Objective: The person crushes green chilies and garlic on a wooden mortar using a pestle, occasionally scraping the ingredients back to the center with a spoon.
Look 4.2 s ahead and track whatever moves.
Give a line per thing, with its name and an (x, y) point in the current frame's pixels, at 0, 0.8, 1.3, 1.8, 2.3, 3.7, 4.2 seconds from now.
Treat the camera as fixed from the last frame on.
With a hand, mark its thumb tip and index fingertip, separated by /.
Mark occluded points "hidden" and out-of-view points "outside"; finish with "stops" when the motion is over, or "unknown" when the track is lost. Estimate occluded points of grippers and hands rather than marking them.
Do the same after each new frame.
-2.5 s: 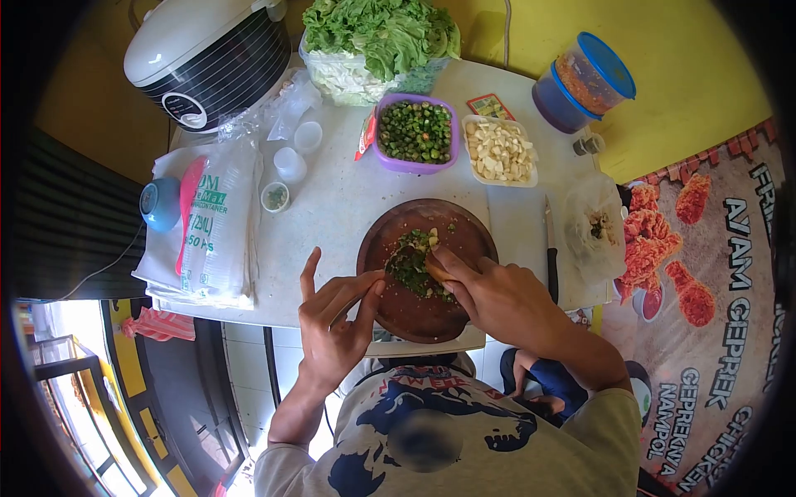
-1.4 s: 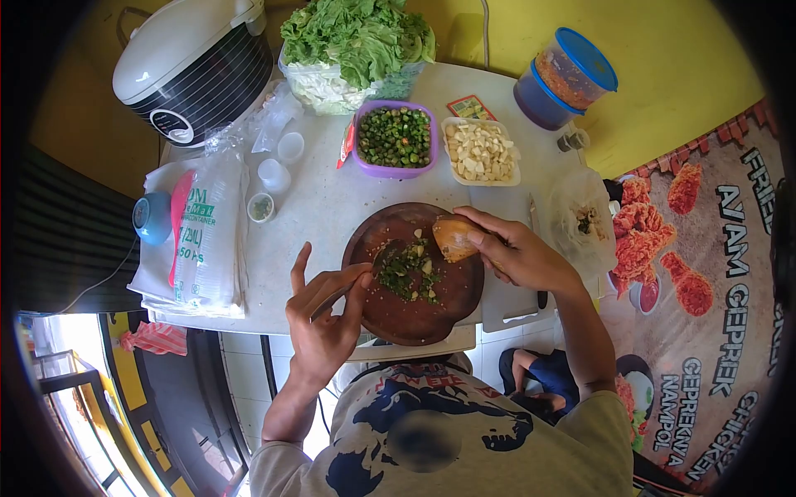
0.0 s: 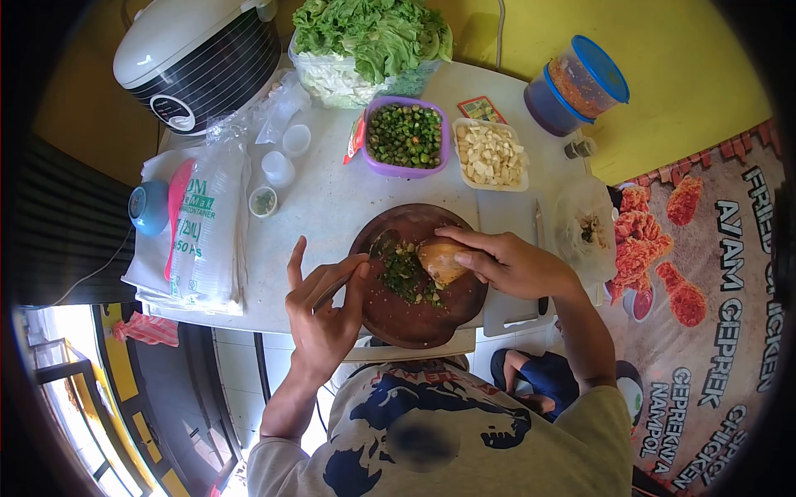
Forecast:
wooden pestle: (449, 262) (419, 255) (430, 244) (423, 270) (422, 258) (460, 273) (419, 257)
metal spoon: (359, 265) (343, 269) (349, 272) (350, 275) (350, 266) (356, 273) (347, 269)
right hand: (462, 258)/(441, 233) (433, 282)/(416, 239) (440, 246)/(426, 213) (434, 300)/(426, 251) (431, 284)/(415, 239) (470, 288)/(469, 246) (433, 287)/(419, 244)

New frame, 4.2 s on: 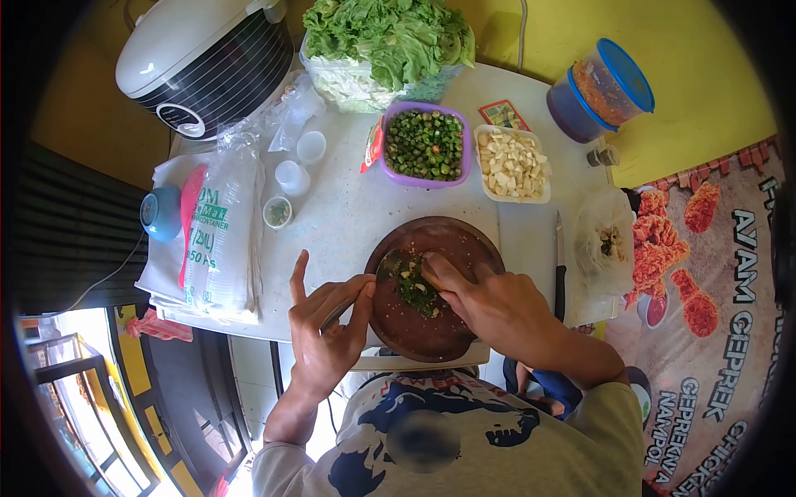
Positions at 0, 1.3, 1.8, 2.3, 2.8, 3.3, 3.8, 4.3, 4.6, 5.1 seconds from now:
wooden pestle: (438, 273) (432, 280) (483, 271) (477, 299) (441, 297) (434, 285) (469, 278) (438, 279) (439, 276) (423, 271)
metal spoon: (364, 287) (369, 290) (405, 302) (404, 326) (363, 304) (372, 301) (362, 320) (370, 313) (358, 310) (354, 312)
left hand: (368, 291)/(373, 282) (371, 296)/(375, 284) (402, 305)/(406, 297) (402, 329)/(406, 321) (366, 307)/(370, 300) (374, 304)/(378, 296) (364, 321)/(366, 315) (375, 312)/(375, 304) (364, 307)/(363, 303) (357, 309)/(360, 304)
right hand: (450, 304)/(438, 260) (445, 308)/(429, 265) (495, 267)/(476, 244) (487, 304)/(472, 275) (446, 322)/(435, 278) (447, 308)/(435, 272) (482, 279)/(469, 245) (453, 303)/(435, 257) (453, 293)/(440, 253) (429, 295)/(417, 253)

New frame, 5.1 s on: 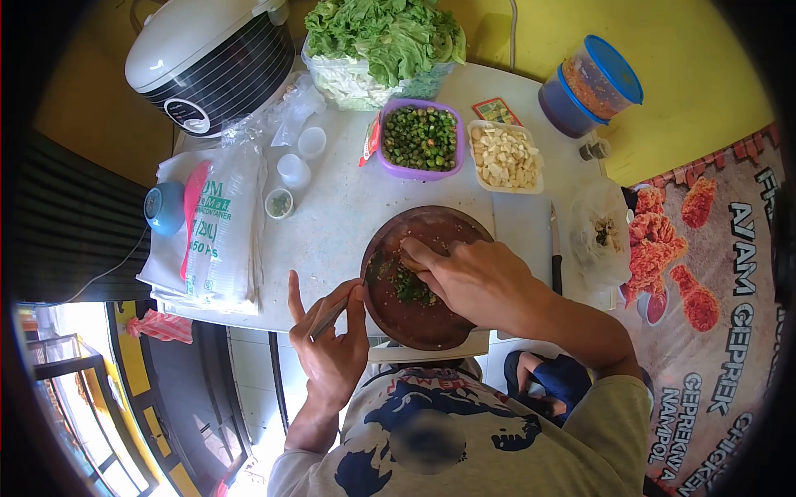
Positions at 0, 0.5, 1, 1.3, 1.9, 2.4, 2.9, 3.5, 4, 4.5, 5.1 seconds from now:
wooden pestle: (419, 257) (474, 255) (435, 275) (427, 267) (452, 266) (440, 262) (469, 287) (449, 277) (470, 278) (465, 258) (454, 260)
metal spoon: (352, 296) (374, 281) (353, 302) (353, 297) (377, 290) (373, 289) (375, 293) (379, 288) (383, 299) (370, 297) (366, 290)
left hand: (355, 293)/(358, 288) (379, 283)/(378, 275) (357, 301)/(357, 295) (357, 295)/(358, 289) (381, 293)/(382, 283) (379, 289)/(380, 279) (380, 296)/(383, 285) (381, 292)/(384, 283) (384, 303)/(387, 293) (372, 304)/(374, 292) (369, 291)/(372, 283)
right hand: (425, 280)/(414, 240) (486, 256)/(469, 230) (446, 300)/(439, 254) (441, 289)/(427, 250) (464, 290)/(449, 249) (452, 281)/(442, 243) (478, 309)/(470, 266) (460, 296)/(450, 259) (478, 302)/(474, 258) (470, 279)/(463, 237) (464, 289)/(450, 248)

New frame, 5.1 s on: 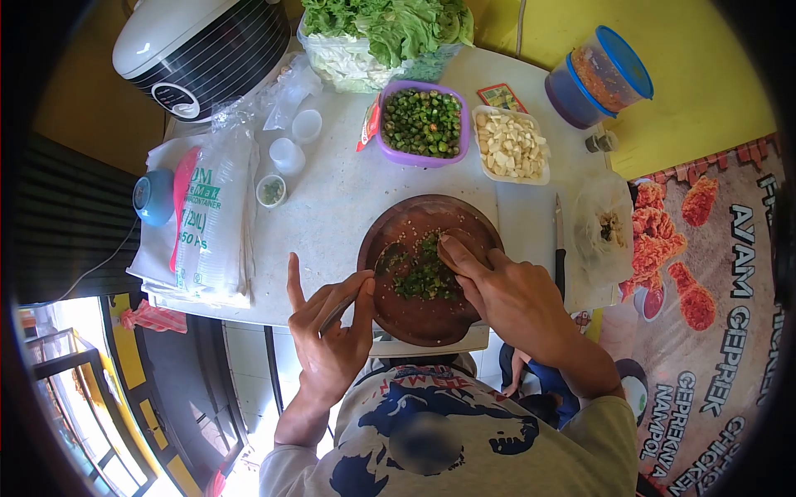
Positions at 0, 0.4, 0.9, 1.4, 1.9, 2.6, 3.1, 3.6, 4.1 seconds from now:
wooden pestle: (456, 253) (473, 247) (454, 280) (501, 256) (497, 258) (482, 272) (471, 281) (453, 303) (453, 269)
metal spoon: (363, 285) (375, 279) (376, 284) (372, 290) (413, 339) (411, 340) (371, 344) (340, 299) (347, 284)
left hand: (366, 286)/(369, 277) (379, 284)/(381, 277) (379, 287)/(383, 279) (369, 297)/(375, 290) (415, 354)/(418, 351) (419, 349)/(422, 342) (378, 355)/(378, 343) (331, 313)/(334, 308) (348, 284)/(354, 282)
right hand: (466, 284)/(452, 240) (482, 271)/(474, 229) (464, 303)/(452, 263) (512, 256)/(494, 228) (511, 249)/(492, 225) unknown

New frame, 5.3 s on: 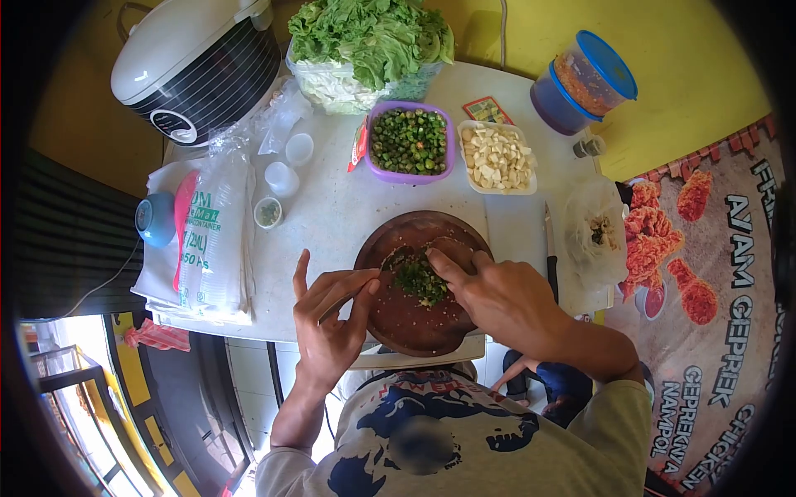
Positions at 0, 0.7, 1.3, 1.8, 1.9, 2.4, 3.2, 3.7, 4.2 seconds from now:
wooden pestle: (448, 262) (474, 259) (433, 253) (462, 251) (455, 255) (440, 254) (450, 287) (444, 280) (439, 301)
metal spoon: (371, 278) (392, 281) (366, 278) (367, 279) (367, 279) (366, 277) (376, 288) stops
left hand: (372, 284)/(376, 273) (392, 288)/(395, 278) (367, 285)/(371, 274) (368, 287)/(372, 274) (368, 286)/(372, 273) (366, 285)/(369, 273) (378, 298)/(381, 288) stops
right hand: (463, 294)/(441, 250) (487, 267)/(474, 233) (445, 280)/(422, 244) (469, 259)/(456, 222) (467, 268)/(453, 227) (461, 291)/(435, 247) (459, 312)/(445, 274) (457, 297)/(443, 258) (448, 323)/(435, 288)

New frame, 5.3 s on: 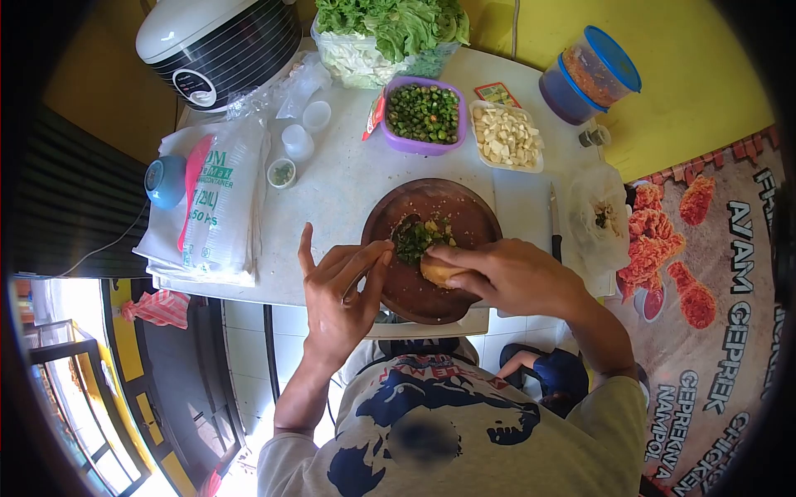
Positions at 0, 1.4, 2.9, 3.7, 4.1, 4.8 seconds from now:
wooden pestle: (445, 270) (458, 250) (452, 263) (448, 249) (450, 251) (444, 259)
right hand: (458, 282)/(435, 248) (467, 244)/(453, 219) (469, 297)/(432, 267) (460, 277)/(448, 240) (462, 273)/(450, 233) (453, 279)/(447, 239)

